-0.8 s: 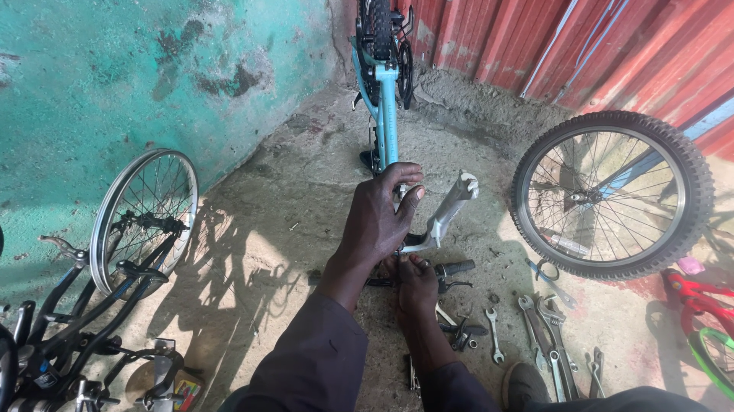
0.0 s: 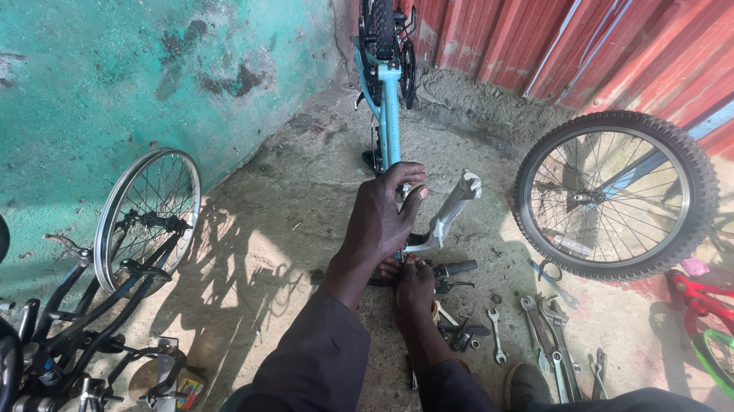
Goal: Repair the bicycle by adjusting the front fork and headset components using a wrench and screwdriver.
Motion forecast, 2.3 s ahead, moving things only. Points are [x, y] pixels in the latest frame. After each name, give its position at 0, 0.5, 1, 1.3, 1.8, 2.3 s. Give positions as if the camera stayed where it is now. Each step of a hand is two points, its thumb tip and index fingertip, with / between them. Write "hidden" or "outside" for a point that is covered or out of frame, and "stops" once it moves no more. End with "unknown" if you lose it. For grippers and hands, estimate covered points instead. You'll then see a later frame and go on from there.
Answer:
right hand: [409, 256]/[404, 256] [413, 258]/[400, 258] [415, 257]/[407, 257] [406, 255]/[413, 254] [418, 257]/[426, 259] [419, 253]/[419, 232]

